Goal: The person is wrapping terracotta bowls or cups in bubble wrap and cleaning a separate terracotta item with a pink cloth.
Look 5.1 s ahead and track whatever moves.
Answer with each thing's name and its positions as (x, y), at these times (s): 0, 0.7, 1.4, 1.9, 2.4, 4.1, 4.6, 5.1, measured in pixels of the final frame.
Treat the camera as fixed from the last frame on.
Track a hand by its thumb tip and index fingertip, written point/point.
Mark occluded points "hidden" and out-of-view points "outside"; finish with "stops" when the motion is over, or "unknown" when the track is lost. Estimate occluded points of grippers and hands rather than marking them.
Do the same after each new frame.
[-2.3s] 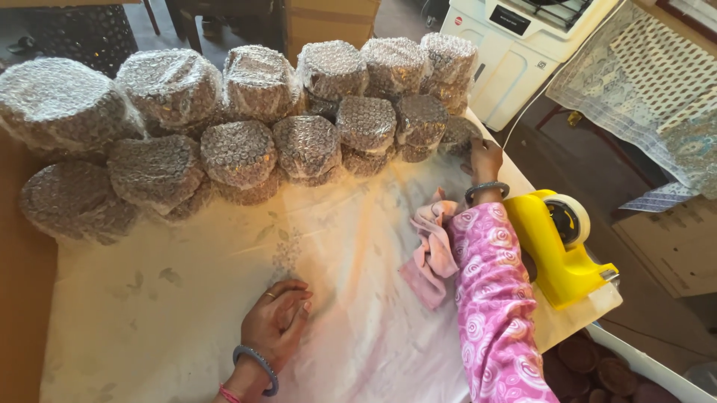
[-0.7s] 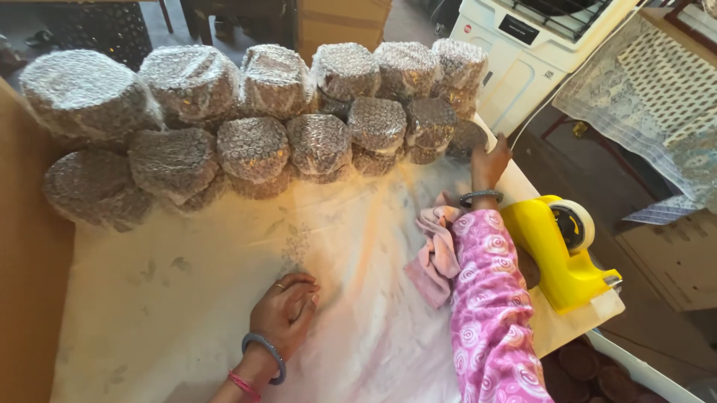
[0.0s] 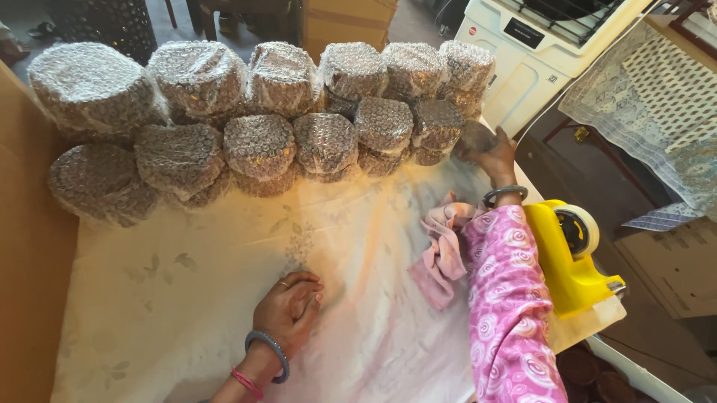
pink cloth: (440, 249) (440, 249) (435, 258) (483, 360) (381, 283) (377, 247) (366, 242) (367, 279)
left hand: (317, 297)/(318, 291) (316, 296)/(318, 290) (316, 292)/(318, 287) (326, 350)/(333, 322) outside unknown
right hand: (462, 157)/(499, 127) (481, 142)/(481, 139) (421, 215)/(429, 212) (452, 321)/(435, 300) (361, 264)/(354, 229) (355, 267)/(356, 243) (353, 270)/(351, 246) (357, 281)/(347, 248)

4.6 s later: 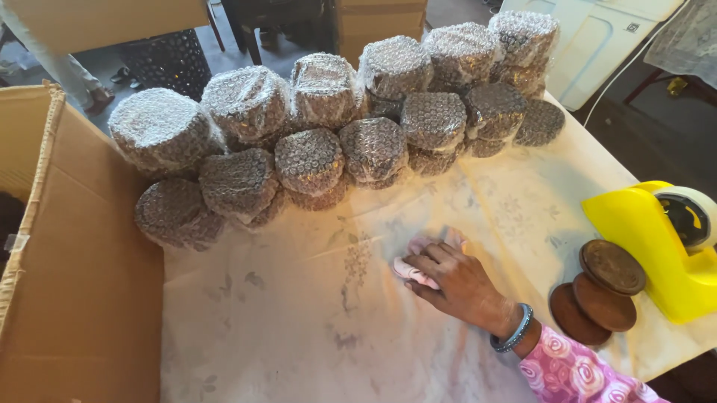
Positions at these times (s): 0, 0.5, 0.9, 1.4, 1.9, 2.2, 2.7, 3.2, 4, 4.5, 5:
pink cloth: (421, 264) (424, 300) (459, 310) (433, 347) (396, 290) (375, 318) (388, 391) (386, 362) (382, 390) (351, 351) (374, 315)
brown terracotta bowl: hidden outside (360, 316) (387, 301) (390, 280) (376, 296) (376, 293) (374, 300) (370, 292) (371, 302) (376, 290)
right hand: (411, 284)/(406, 259) (416, 297)/(402, 262) (435, 271)/(421, 240) (422, 297)/(418, 278) (397, 291)/(388, 270) (397, 316)/(385, 296) (387, 322)/(379, 302) (393, 324)/(388, 319) (407, 307)/(394, 290) (382, 294)/(356, 275) (404, 282)/(387, 257)

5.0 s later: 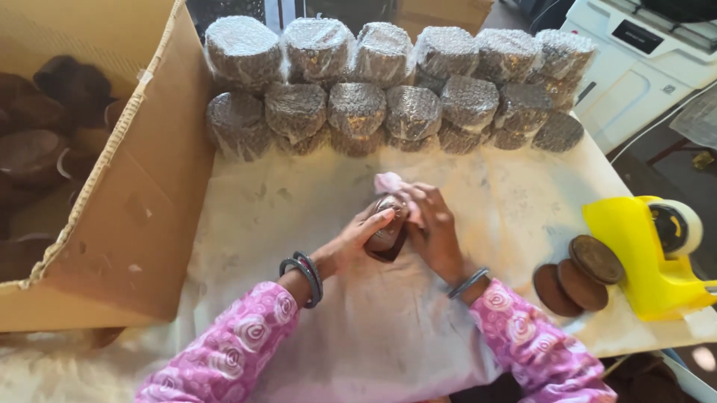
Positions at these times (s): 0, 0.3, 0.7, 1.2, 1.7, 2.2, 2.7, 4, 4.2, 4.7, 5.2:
pink cloth: (397, 190) (421, 228) (411, 208) (404, 221) (396, 241) (387, 209) (403, 215) (387, 187) (387, 196) (390, 195) (398, 207)
brown terracotta bowl: (385, 227) (371, 236) (361, 221) (366, 226) (373, 225) (365, 222) (368, 210) (373, 218) (375, 221) (369, 228) (380, 226)
left hand: (386, 210)/(403, 210) (355, 225)/(379, 215) (340, 208)/(364, 200) (357, 212)/(375, 201) (377, 228)/(360, 182) (359, 211)/(368, 183) (343, 199)/(355, 170) (370, 214)/(369, 180) (381, 230)/(372, 179) (368, 211)/(376, 191) (384, 235)/(379, 183)
right hand: (412, 218)/(404, 189) (428, 234)/(428, 223) (415, 216)/(420, 200) (377, 255)/(368, 233) (392, 245)/(383, 229) (381, 237)/(370, 222) (405, 219)/(405, 194) (384, 244)/(375, 226) (377, 254)/(370, 250) (407, 236)/(392, 211) (405, 225)/(392, 190)

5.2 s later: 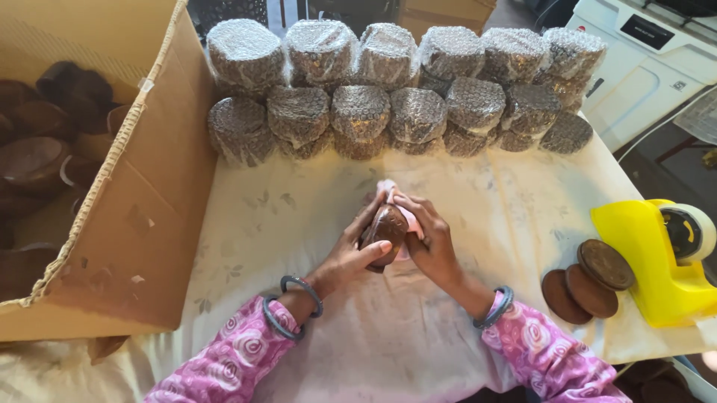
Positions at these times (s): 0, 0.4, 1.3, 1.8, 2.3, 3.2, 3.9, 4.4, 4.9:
pink cloth: (403, 215) (388, 187) (374, 216) (419, 236) (377, 174) (378, 185) (386, 187) (401, 180) (435, 177)
brown terracotta bowl: (384, 235) (364, 204) (369, 194) (394, 215) (375, 201) hidden hidden (396, 207) (396, 194)
left hand: (389, 244)/(383, 190) (354, 188)/(359, 164) (356, 175)/(379, 170) (364, 182)/(377, 187) (368, 182)/(381, 187) (395, 237)/(396, 227) (390, 237)/(397, 230) (391, 240)/(401, 232) (388, 212)/(390, 195)
right hand: (410, 233)/(396, 198) (387, 226)/(369, 213) (378, 220)/(366, 207) (418, 175)/(416, 194) (383, 206)/(380, 186) (380, 218)/(378, 200) (378, 223)/(371, 205) (410, 173)/(397, 174) (459, 151)/(445, 157)

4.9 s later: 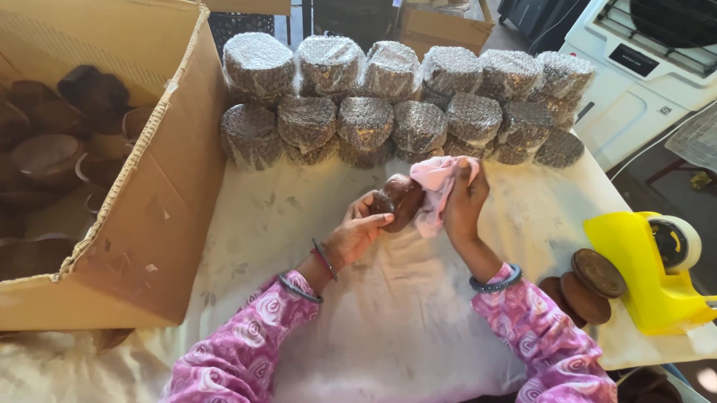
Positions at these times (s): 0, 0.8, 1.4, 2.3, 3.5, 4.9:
pink cloth: (437, 187) (395, 193) (399, 184) (410, 197) (385, 190) (402, 208)
brown terracotta bowl: (399, 203) (389, 226) (389, 223) (387, 211) (376, 221) (393, 220)
left hand: (391, 220)/(393, 203) (403, 249)/(405, 231) (401, 255)/(388, 249) (392, 221)/(400, 218) (402, 238)/(403, 226) (394, 254)/(391, 243)
right hand: (460, 162)/(447, 168) (404, 204)/(398, 191) (405, 198)/(401, 184) (414, 185)/(408, 180) (391, 221)/(386, 203) (413, 187)/(395, 181)

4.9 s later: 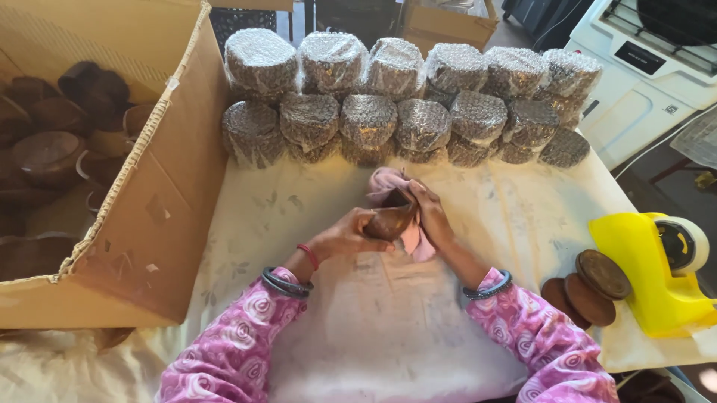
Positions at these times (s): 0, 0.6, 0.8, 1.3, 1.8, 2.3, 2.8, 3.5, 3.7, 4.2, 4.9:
pink cloth: (401, 204) (400, 187) (393, 199) (409, 207) (404, 215) (420, 199) (377, 195) (382, 200) (382, 199) (380, 206) (383, 213)
brown terracotta bowl: (392, 216) (383, 205) (365, 199) (383, 211) (386, 213) (388, 227) (371, 221) (370, 218) (372, 218) (377, 220) (379, 216)
left hand: (393, 250)/(390, 239) (394, 235)/(382, 234) (369, 196)/(383, 194) (378, 204)/(391, 199) (371, 198)/(361, 176) (369, 195)/(402, 195) (353, 184)/(391, 185) (346, 183)/(381, 182) (352, 182)/(390, 186) (359, 188)/(396, 194) (368, 192)/(394, 195)
right hand: (412, 183)/(394, 177) (402, 195)/(397, 176) (386, 211)/(390, 180) (406, 194)/(397, 179) (414, 189)/(399, 178) (438, 181)/(444, 180) (388, 227)/(375, 212) (410, 207)/(405, 194) (406, 199)/(399, 175) (390, 226)/(376, 205) (396, 227)/(382, 204)

